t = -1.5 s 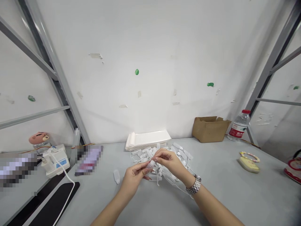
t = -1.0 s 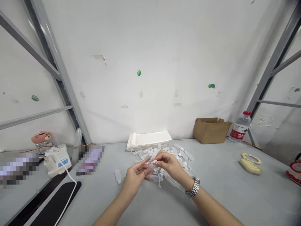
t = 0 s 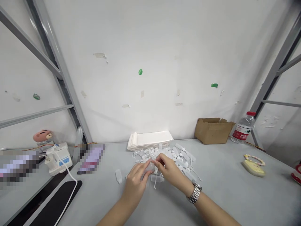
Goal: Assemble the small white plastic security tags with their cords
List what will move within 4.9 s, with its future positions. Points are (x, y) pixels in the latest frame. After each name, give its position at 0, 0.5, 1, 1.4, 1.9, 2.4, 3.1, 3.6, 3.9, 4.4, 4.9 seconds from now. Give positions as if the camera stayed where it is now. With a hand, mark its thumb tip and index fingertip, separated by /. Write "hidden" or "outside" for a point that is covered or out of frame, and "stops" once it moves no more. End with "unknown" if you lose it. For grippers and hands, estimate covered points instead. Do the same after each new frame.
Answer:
small translucent white plastic tag: (150, 167) (150, 168) (151, 167) (152, 169) (151, 167) (147, 167) (145, 163) (148, 163) stops
thin white cord: (156, 176) (155, 162) (152, 161) (156, 161) (156, 160) (151, 160) (152, 157) (154, 155) (156, 157) stops
left hand: (150, 171)/(152, 161) (151, 168)/(152, 159) (149, 171)/(152, 163) (153, 173)/(154, 163) (152, 170)/(151, 165) (145, 160)/(153, 172) (148, 160)/(149, 154) (150, 163)/(150, 158) (148, 164)/(149, 158) (148, 165)/(152, 159) (149, 166)/(152, 160)
right hand: (154, 160)/(157, 166) (155, 161)/(154, 163) (154, 159)/(158, 166) (156, 157)/(160, 167) (157, 155)/(160, 169) (155, 162)/(154, 162) (158, 157)/(156, 155) (161, 155)/(158, 150) (160, 156)/(160, 155) stops

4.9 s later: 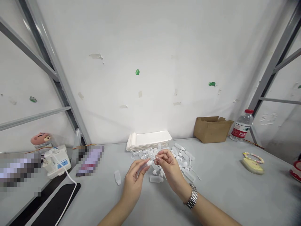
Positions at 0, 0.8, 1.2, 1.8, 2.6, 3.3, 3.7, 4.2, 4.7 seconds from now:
small translucent white plastic tag: (147, 165) (147, 164) (147, 164) (147, 165) (147, 164) (147, 164) (148, 165) (158, 160) (158, 164)
thin white cord: (155, 159) (154, 159) (155, 159) (154, 159) (154, 159) (154, 159) (154, 159) (162, 155) (162, 158)
left hand: (147, 166)/(150, 160) (147, 166)/(150, 161) (146, 166)/(150, 161) (146, 166)/(150, 161) (146, 166)/(150, 161) (147, 167)/(150, 161) (147, 167)/(150, 161) (153, 169)/(160, 155) (153, 173)/(161, 160)
right hand: (158, 157)/(160, 155) (157, 157)/(158, 156) (157, 158)/(158, 156) (156, 159)/(157, 157) (156, 158)/(155, 156) (156, 159)/(155, 157) (155, 159)/(155, 157) (165, 154)/(166, 156) (167, 154)/(167, 159)

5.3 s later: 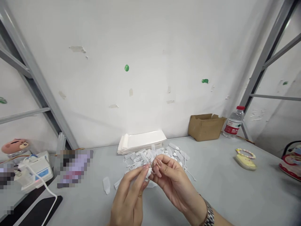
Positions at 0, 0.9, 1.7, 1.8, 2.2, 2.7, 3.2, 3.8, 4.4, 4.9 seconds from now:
small translucent white plastic tag: (148, 173) (146, 172) (146, 172) (145, 172) (140, 176) (144, 176) stops
left hand: (139, 185)/(150, 169) (135, 183)/(147, 167) (135, 183)/(148, 167) (137, 181)/(147, 166) (142, 167)/(147, 163) (147, 168)/(149, 163) (146, 169)/(149, 166) stops
right hand: (158, 160)/(159, 166) (153, 162)/(152, 166) (153, 162)/(153, 166) (155, 160)/(153, 163) (153, 156)/(153, 163) (152, 156)/(153, 164) (151, 157)/(153, 165) (150, 157)/(151, 166) stops

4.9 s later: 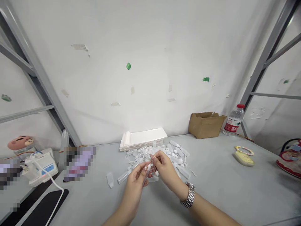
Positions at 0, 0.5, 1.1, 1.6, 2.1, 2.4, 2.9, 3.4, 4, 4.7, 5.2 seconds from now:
left hand: (148, 165)/(150, 164) (148, 165)/(144, 167) stops

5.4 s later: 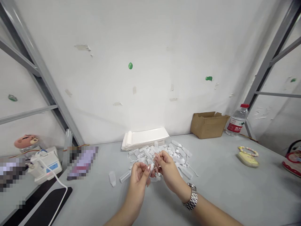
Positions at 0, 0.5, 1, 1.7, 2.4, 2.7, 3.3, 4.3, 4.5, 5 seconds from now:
small translucent white plastic tag: (150, 171) (151, 172) (151, 172) (150, 169) (143, 166) (144, 166) (144, 169) (148, 160) (148, 162) (149, 165)
thin white cord: (154, 159) (154, 160) (154, 160) (153, 159) (144, 157) (145, 155) (142, 156) (140, 154) (140, 155) (140, 159)
left hand: (151, 165)/(146, 169) (151, 165)/(146, 169) (151, 166)/(146, 169) (149, 165)/(146, 167) (141, 160)/(143, 153) (141, 159)/(143, 150) (142, 155)/(148, 152) (132, 151)/(133, 147) (133, 152)/(132, 149) (137, 157)/(136, 155)
right hand: (155, 153)/(158, 161) (155, 153)/(158, 161) (154, 154)/(158, 161) (155, 153)/(156, 160) (143, 167)/(143, 163) (144, 167)/(143, 165) (147, 166)/(142, 169) (151, 159)/(147, 164) (152, 158)/(147, 164) (152, 159)/(145, 168)

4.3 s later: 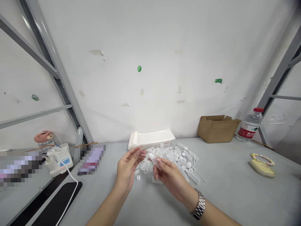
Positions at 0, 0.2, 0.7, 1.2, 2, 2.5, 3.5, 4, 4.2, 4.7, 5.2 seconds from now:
left hand: (140, 151)/(140, 147) (141, 153)/(139, 149) (144, 157)/(143, 155) (143, 153)/(143, 150) (143, 153)/(144, 155) (143, 154)/(144, 156) (147, 157)/(146, 158) (148, 157)/(148, 158) (145, 153)/(147, 153) (148, 156)/(148, 157) (152, 159)/(152, 153)
right hand: (158, 160)/(154, 165) (159, 159)/(154, 165) (160, 160)/(152, 168) (161, 158)/(155, 166) (159, 160)/(153, 169) (158, 160)/(155, 170) (158, 158)/(157, 169) (159, 157)/(157, 169) (160, 155)/(157, 167) (159, 157)/(155, 169) (161, 156)/(157, 173)

